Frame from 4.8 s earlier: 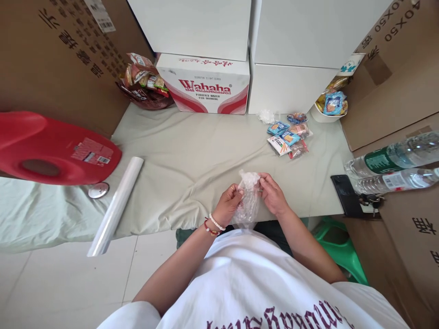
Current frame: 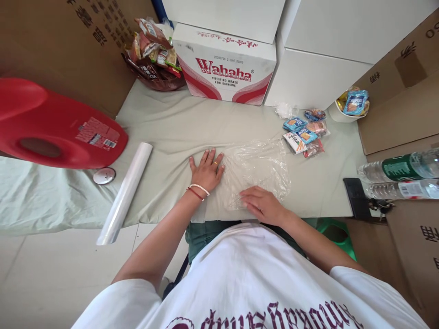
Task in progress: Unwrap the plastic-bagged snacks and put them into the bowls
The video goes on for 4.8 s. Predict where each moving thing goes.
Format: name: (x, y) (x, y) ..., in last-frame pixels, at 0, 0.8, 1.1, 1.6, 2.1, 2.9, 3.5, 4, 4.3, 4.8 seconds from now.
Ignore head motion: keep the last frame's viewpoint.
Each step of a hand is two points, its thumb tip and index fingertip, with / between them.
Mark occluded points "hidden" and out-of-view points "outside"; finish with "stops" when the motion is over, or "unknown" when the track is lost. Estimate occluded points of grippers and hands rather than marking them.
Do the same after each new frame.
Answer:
pink translucent bowl: (156, 75) (153, 67) (154, 71) (168, 112) (249, 120) (194, 75) (161, 160) stops
bunch of assorted snack packets: (154, 49) (155, 47) (156, 52) (172, 100) (245, 108) (240, 122) stops
left hand: (222, 166)/(222, 154) (177, 93)/(175, 78) (176, 102)/(171, 84) (182, 134)/(178, 133) (226, 109)/(219, 120) (170, 106)/(169, 121) (176, 190)/(166, 190) (232, 167)/(234, 162) (234, 177)/(230, 160) (239, 189)/(230, 164)
right hand: (244, 205)/(235, 202) (224, 191)/(219, 178) (224, 190)/(219, 178) (226, 190)/(221, 179) (226, 188)/(222, 178) (227, 188)/(222, 179) (228, 189)/(222, 179) (221, 204)/(218, 191) (234, 229)/(226, 217) (254, 162)/(253, 148)

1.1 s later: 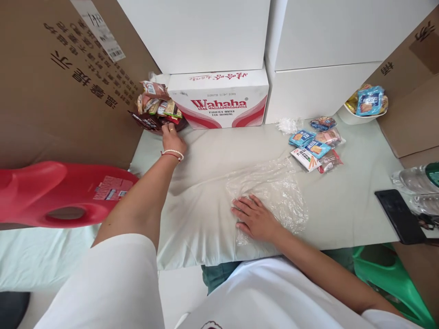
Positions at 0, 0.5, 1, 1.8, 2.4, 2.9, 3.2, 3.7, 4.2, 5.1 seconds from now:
clear plastic wrap sheet: (273, 196) (273, 196) (273, 196) (273, 196) (273, 196) (273, 196) (273, 196) (273, 196) (273, 196) (269, 222)
pink translucent bowl: (158, 119) (173, 156) (251, 151) (188, 126) (170, 204) stops
bunch of assorted snack packets: (158, 102) (176, 142) (246, 136) (244, 145) stops
white and pink chocolate pie packet: hidden hidden hidden (264, 175) (264, 175) (264, 175) (264, 175) (259, 178) (269, 212) (270, 216)
left hand: (181, 139)/(175, 124) (188, 172)/(185, 170) (225, 147)/(220, 157) (164, 168)/(166, 182) (186, 236)/(178, 236) (241, 199)/(243, 190) (245, 207)/(239, 189) (253, 221)/(239, 193) (251, 230)/(239, 201) (250, 254)/(249, 235)
right hand: (236, 225)/(230, 211) (238, 224)/(232, 212) (238, 223)/(233, 211) (239, 222)/(233, 211) (240, 223)/(233, 212) (235, 241)/(231, 225) (253, 274)/(242, 258) (264, 188)/(261, 172) (272, 197)/(269, 193) (306, 249)/(297, 248)

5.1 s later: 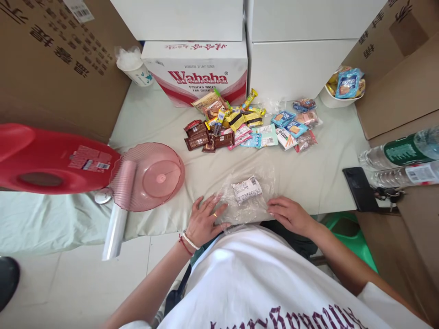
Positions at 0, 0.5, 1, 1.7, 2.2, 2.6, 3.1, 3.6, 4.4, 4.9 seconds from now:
clear plastic wrap sheet: (247, 196) (242, 188) (243, 186) (230, 192) (249, 186) (251, 185) (233, 184) (231, 183) (253, 194) (255, 194)
pink translucent bowl: (147, 176) (147, 176) (147, 176) (147, 176) (147, 176) (147, 176) (147, 176) (146, 178) (257, 194) (256, 197)
white and pink chocolate pie packet: (247, 190) (247, 190) (247, 190) (238, 191) (249, 187) (242, 186) (233, 184) (232, 183) (253, 194) (255, 194)
red and clear snack packet: (306, 142) (306, 142) (306, 142) (306, 142) (306, 142) (306, 142) (306, 142) (306, 142) (306, 142) (316, 147)
left hand: (226, 222)/(226, 206) (214, 192)/(217, 190) (216, 187)/(207, 176) (206, 192)/(206, 190) (244, 193)/(251, 186) (243, 198)/(251, 188) (239, 201)/(247, 194) (174, 200)/(170, 194) (243, 221)/(249, 222) (204, 215)/(206, 210)
right hand: (273, 214)/(266, 214) (264, 170)/(262, 172) (240, 170)/(237, 168) (257, 196)/(237, 195) (257, 204)/(245, 199) (260, 185)/(261, 179) (238, 183)/(234, 185) (234, 189)/(231, 176) (255, 187)/(247, 182) unknown

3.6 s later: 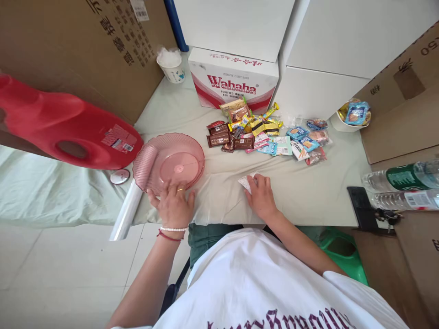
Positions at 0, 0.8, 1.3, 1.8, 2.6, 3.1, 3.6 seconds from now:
clear plastic wrap sheet: (246, 183) (266, 196) (269, 196) (269, 196) (269, 196) (269, 196) hidden
pink translucent bowl: (169, 164) (272, 196) (271, 198) (269, 198) (284, 180) stops
white and pink chocolate pie packet: (246, 183) (266, 196) (269, 196) (269, 196) (269, 196) (269, 196) hidden
red and clear snack packet: (316, 157) (316, 157) (326, 162) (337, 168) (273, 177) (279, 174) (279, 174)
white snack packet with orange stripes: (299, 151) (299, 151) (299, 151) (299, 151) (299, 151) (300, 153) (304, 187)
left hand: (191, 190)/(188, 184) (257, 219)/(262, 221) (221, 207)/(225, 203) (251, 177)/(257, 168) (272, 178)/(280, 175) stops
right hand: (247, 188)/(246, 177) (270, 189)/(262, 183) unknown

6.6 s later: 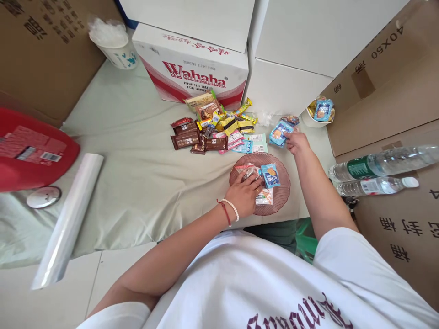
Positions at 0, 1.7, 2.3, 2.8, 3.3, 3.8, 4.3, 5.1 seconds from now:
pink translucent bowl: (261, 184) (261, 184) (261, 184) (261, 184) (261, 184) (261, 184) (261, 181) (293, 172)
blue biscuit packet: (281, 133) (262, 163) stops
clear packet with orange pastry: hidden (289, 137) (267, 182) (296, 140) stops
dark blue nut packet: (291, 120) (291, 120) (291, 120) (291, 120) (286, 121) (301, 154) (269, 170) (301, 126)
left hand: (256, 198)/(265, 189) (258, 185)/(266, 176) (257, 186)/(263, 181) (261, 190)/(272, 179) (262, 191)/(270, 181) (264, 189)/(272, 180) (230, 190)/(234, 184) (265, 156)/(262, 161)
right hand: (281, 128)/(286, 132) (291, 134)/(300, 134) (275, 187)/(273, 175) (271, 184)/(271, 173) (295, 107)/(288, 117) (307, 155)/(308, 150) (279, 172)/(278, 168) (288, 200)/(283, 196)

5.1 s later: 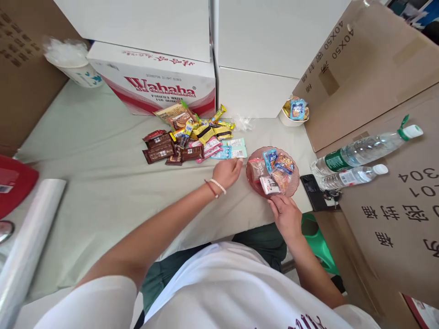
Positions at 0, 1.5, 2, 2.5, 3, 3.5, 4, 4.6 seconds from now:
pink translucent bowl: (272, 173) (267, 134) stops
crumpled clear plastic wrap: (241, 123) (181, 195) (188, 198) (198, 204) (207, 218) (228, 213) (234, 213) (213, 190)
crumpled clear plastic wrap: hidden (207, 238) (236, 137) (227, 142) stops
left hand: (242, 160)/(242, 165) (174, 199)/(171, 199) (181, 206)/(176, 203) (189, 208)/(190, 204) unknown
right hand: (270, 201)/(266, 198) (208, 243)/(202, 233) (231, 142)/(237, 133) (200, 216)/(205, 208) (219, 218)/(216, 206) (251, 204)/(249, 203) (258, 197)/(255, 197) (238, 205)/(236, 204)

